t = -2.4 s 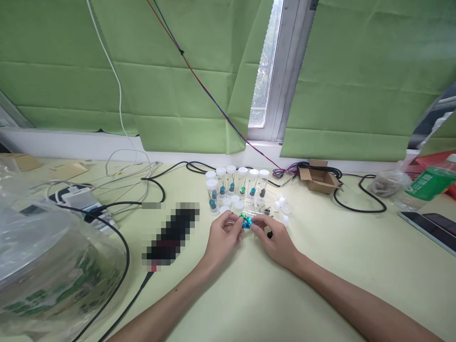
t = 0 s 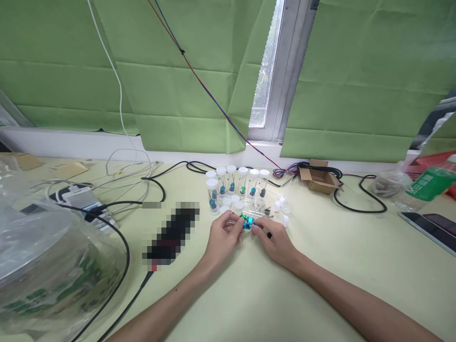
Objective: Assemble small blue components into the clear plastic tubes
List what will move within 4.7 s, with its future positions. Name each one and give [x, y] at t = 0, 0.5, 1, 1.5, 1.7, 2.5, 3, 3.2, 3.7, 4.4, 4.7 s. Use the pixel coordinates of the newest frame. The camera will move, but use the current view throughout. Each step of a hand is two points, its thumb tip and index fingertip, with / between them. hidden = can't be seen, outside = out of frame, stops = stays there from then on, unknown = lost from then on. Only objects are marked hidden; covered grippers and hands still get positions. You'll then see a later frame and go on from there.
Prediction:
right hand: [254, 226]/[252, 233] [252, 229]/[251, 226] [255, 224]/[253, 231] [253, 228]/[251, 227] [254, 226]/[253, 233] [254, 227]/[252, 223] [253, 230]/[251, 223] [253, 230]/[251, 223] [255, 226]/[250, 225] [253, 228]/[251, 229] [255, 224]/[257, 240]

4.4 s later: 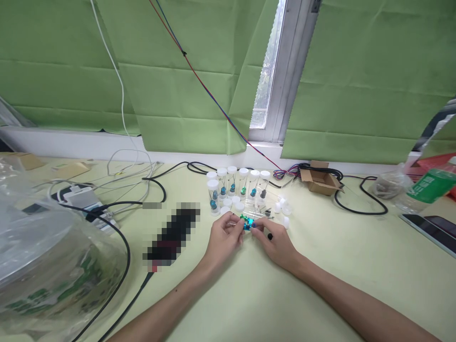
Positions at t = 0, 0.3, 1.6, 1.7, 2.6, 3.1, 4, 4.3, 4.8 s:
right hand: [254, 229]/[251, 230] [255, 225]/[257, 241] [252, 230]/[251, 233] [250, 233]/[250, 226] [252, 231]/[252, 227] [253, 229]/[254, 237] [252, 230]/[252, 234] [255, 225]/[260, 247] [252, 232]/[250, 228]

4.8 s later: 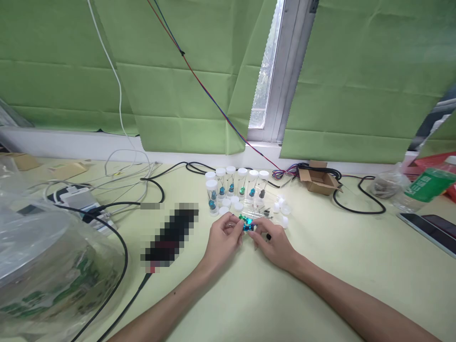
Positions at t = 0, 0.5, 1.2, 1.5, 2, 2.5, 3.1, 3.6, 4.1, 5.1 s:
small blue component with metal stem: [246, 228] [248, 230] [246, 228] [246, 229] [246, 228] [249, 228] [249, 229] [249, 228] [238, 226] [236, 225]
left hand: [245, 220]/[241, 228] [248, 222]/[243, 230] [245, 221]/[241, 229] [246, 221]/[242, 229] [246, 220]/[241, 228] [250, 223]/[241, 229] [250, 222]/[242, 229] [250, 224]/[242, 229] [243, 226]/[243, 224] [242, 237]/[242, 214]
right hand: [250, 232]/[249, 228] [254, 226]/[261, 245] [252, 231]/[249, 231] [252, 228]/[254, 239] [251, 231]/[250, 228] [252, 231]/[250, 231] [251, 231]/[250, 231] [251, 231]/[250, 232] [261, 218]/[257, 222] [265, 216]/[262, 218]

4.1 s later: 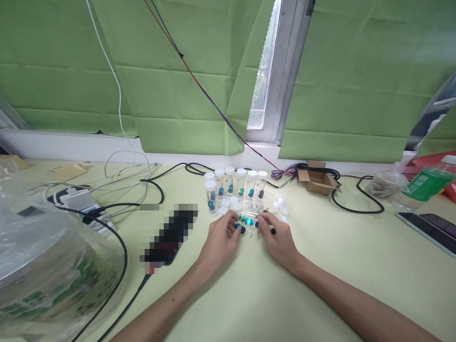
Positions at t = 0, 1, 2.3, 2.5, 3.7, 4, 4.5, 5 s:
small blue component with metal stem: [237, 226] [235, 226] hidden hidden [236, 221] [233, 218] [231, 212] [234, 214]
left hand: [242, 226]/[242, 224] [241, 237]/[241, 214] [240, 235]/[241, 237] [240, 236]/[241, 236] [243, 223]/[238, 224] [241, 218]/[235, 219] [237, 213]/[232, 211] [241, 215]/[236, 214]
right hand: [260, 218]/[255, 222] [264, 216]/[260, 218] [264, 222]/[259, 212] [264, 222]/[259, 212] [265, 221]/[260, 211] [264, 218]/[261, 207] [259, 222]/[254, 210] [256, 226]/[251, 214]

